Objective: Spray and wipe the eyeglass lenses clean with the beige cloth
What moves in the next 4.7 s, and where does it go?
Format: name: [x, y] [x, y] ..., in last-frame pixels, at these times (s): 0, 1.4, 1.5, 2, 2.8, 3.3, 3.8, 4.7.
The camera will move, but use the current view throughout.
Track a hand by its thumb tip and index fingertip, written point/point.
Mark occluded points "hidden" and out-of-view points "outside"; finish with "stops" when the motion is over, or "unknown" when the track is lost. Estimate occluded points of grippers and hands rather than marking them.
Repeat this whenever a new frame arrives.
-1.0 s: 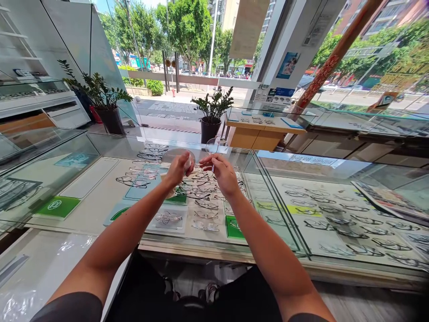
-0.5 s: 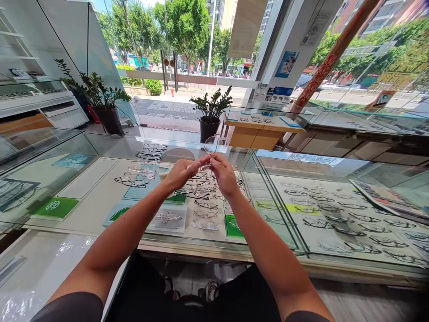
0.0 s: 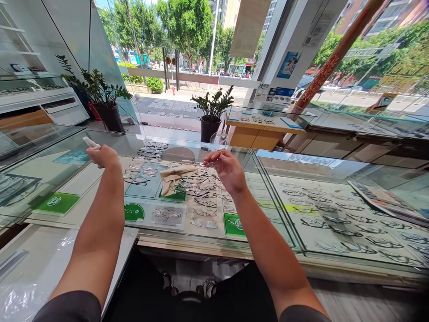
thin-framed eyeglasses: [212, 156] [215, 165] [215, 165] [216, 158] [208, 153] [208, 154] [218, 155] [209, 155]
small white spray bottle: [92, 145] [98, 157] stops
beige cleaning cloth: [174, 177] [174, 177] [174, 177] [173, 181] [196, 170] [195, 167] [204, 172] [193, 162]
left hand: [104, 150]/[98, 147] [110, 141]/[91, 136] [138, 138]/[134, 133] [182, 174]/[179, 172] [192, 154]/[185, 159] [190, 154]/[186, 160] [196, 161]/[194, 165] [183, 146]/[180, 150]
right hand: [220, 155]/[214, 160] [223, 160]/[219, 168] [223, 159]/[219, 167] [225, 156]/[220, 162] [216, 157]/[210, 162] [213, 158]/[208, 164] [222, 151]/[216, 154] [217, 153]/[210, 158]

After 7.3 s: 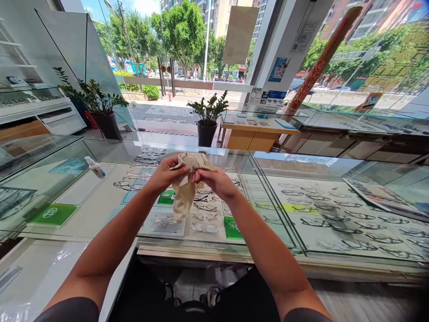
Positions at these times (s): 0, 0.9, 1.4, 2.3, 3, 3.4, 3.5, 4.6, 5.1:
thin-framed eyeglasses: [188, 165] [187, 163] [187, 165] [188, 164] [190, 164] [188, 163] [188, 163] [204, 163] [204, 164]
beige cleaning cloth: [186, 182] [189, 182] [190, 189] [189, 189] [191, 184] [190, 187] [189, 187] [197, 185] [198, 188]
left hand: [191, 169]/[188, 168] [191, 162]/[191, 167] [197, 169]/[188, 169] [194, 166]/[192, 168] [195, 168]/[194, 171] [196, 169]/[193, 170] [195, 166]/[192, 170] [197, 165]/[197, 178] [196, 167]/[197, 180]
right hand: [198, 171]/[196, 181] [199, 168]/[200, 179] [190, 177]/[193, 186] [196, 173]/[198, 182] [195, 173]/[197, 182] [193, 176]/[194, 184] [193, 176]/[193, 184] [208, 160]/[203, 169] [206, 161]/[201, 169]

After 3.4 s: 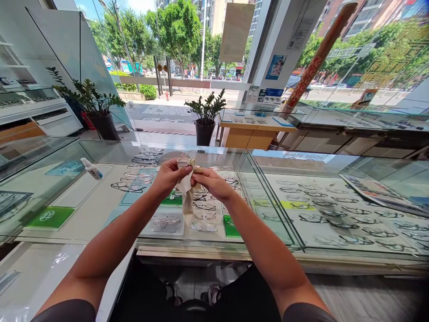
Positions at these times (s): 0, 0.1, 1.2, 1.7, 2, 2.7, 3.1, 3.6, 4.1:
thin-framed eyeglasses: [186, 163] [186, 163] [201, 163] [202, 164] [201, 166] [200, 161] stops
beige cleaning cloth: [188, 187] [186, 187] [195, 185] [196, 188] [195, 191] [196, 194] [195, 191] [197, 190] [193, 191]
left hand: [194, 168]/[191, 170] [192, 166]/[190, 169] [195, 164]/[195, 177] [194, 166]/[195, 179] [198, 173]/[198, 183] [204, 175]/[202, 179] [198, 167]/[198, 177] [202, 176]/[203, 173] [198, 168]/[200, 163]
right hand: [191, 175]/[192, 184] [190, 176]/[191, 184] [205, 159]/[200, 168] [203, 160]/[199, 169] [202, 161]/[198, 168] [199, 160]/[194, 169] [197, 161]/[188, 167] [201, 160]/[194, 166] [196, 165]/[189, 166]

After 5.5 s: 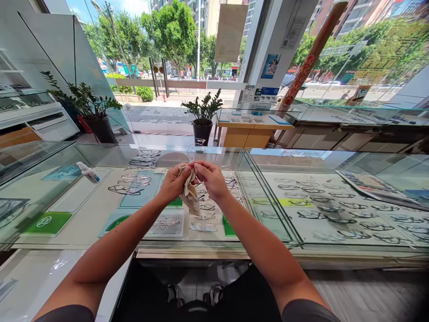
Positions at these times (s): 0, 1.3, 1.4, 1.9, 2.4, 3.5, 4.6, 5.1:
thin-framed eyeglasses: [195, 162] [217, 153] [218, 152] [211, 155] [210, 159] [189, 114] [193, 109] [193, 106]
beige cleaning cloth: [191, 191] [177, 225] [177, 229] [174, 151] [177, 178] [139, 129] [152, 135] [152, 133]
left hand: [192, 166]/[196, 170] [200, 217]/[205, 224] [196, 219]/[202, 229] [199, 163]/[195, 144] [208, 169]/[212, 147] [186, 129]/[155, 92] [181, 123]/[164, 96] [181, 119]/[161, 97]
right hand: [195, 163]/[190, 168] [218, 149]/[216, 151] [218, 149]/[216, 150] [219, 153]/[216, 160] [218, 162]/[218, 171] [205, 142]/[221, 96] [213, 125]/[222, 99] [215, 123]/[226, 95]

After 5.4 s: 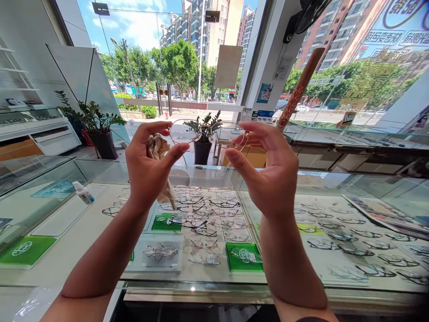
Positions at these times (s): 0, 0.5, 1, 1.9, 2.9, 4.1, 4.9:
thin-framed eyeglasses: [204, 134] [201, 135] [201, 131] [190, 136] [194, 133] [188, 135] [189, 135]
beige cleaning cloth: [160, 159] [156, 154] [156, 149] [156, 156] [166, 158] [155, 154] [159, 154]
left hand: [192, 146]/[172, 126] [194, 149]/[170, 127] [186, 142]/[164, 117] [187, 149]/[149, 126] [188, 141]/[166, 121] [184, 147]/[148, 124] [186, 144]/[150, 121]
right hand: [226, 150]/[236, 126] [226, 149]/[231, 126] [219, 148]/[231, 118] [214, 151]/[224, 126] [214, 149]/[219, 127] [233, 139]/[226, 134] [232, 139]/[225, 136]

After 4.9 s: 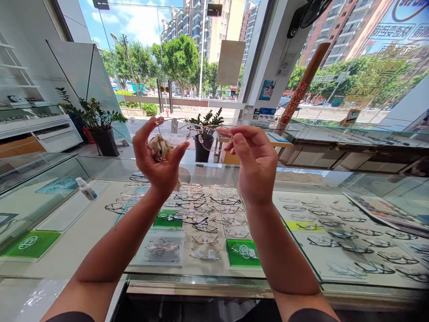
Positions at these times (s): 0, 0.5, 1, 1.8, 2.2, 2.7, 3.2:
thin-framed eyeglasses: [192, 131] [192, 131] [196, 135] [202, 143] [214, 156] [214, 156] [212, 146]
beige cleaning cloth: [162, 150] [163, 149] [163, 149] [171, 150] [177, 157] [178, 157] [176, 199]
left hand: [188, 141]/[153, 117] [188, 140]/[155, 113] [194, 146]/[163, 117] [202, 152]/[182, 118] [209, 163]/[197, 126] [209, 159]/[194, 120] [210, 155]/[208, 159]
right hand: [235, 136]/[228, 133] [234, 136]/[229, 135] [236, 134]/[230, 131] [226, 143]/[221, 140] [215, 154]/[212, 160] [217, 151]/[214, 154] [218, 145]/[213, 148]

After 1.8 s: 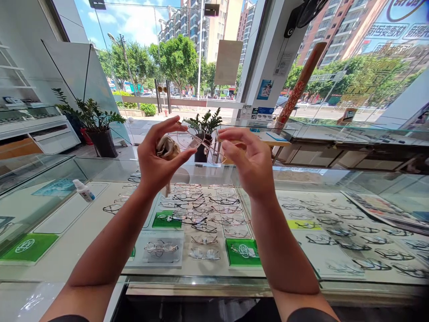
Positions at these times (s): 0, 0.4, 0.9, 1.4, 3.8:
thin-framed eyeglasses: [199, 143] [211, 157] [211, 156] [209, 146] hidden
beige cleaning cloth: [168, 150] [173, 157] [174, 158] [173, 199] hidden
left hand: [199, 152]/[179, 118] [206, 164]/[193, 126] [206, 159]/[190, 121] [207, 155]/[206, 159] [217, 190]/[220, 186]
right hand: [222, 143]/[218, 140] [212, 154]/[209, 160] [214, 151]/[211, 154] [215, 145]/[210, 149] [303, 136]/[326, 147]

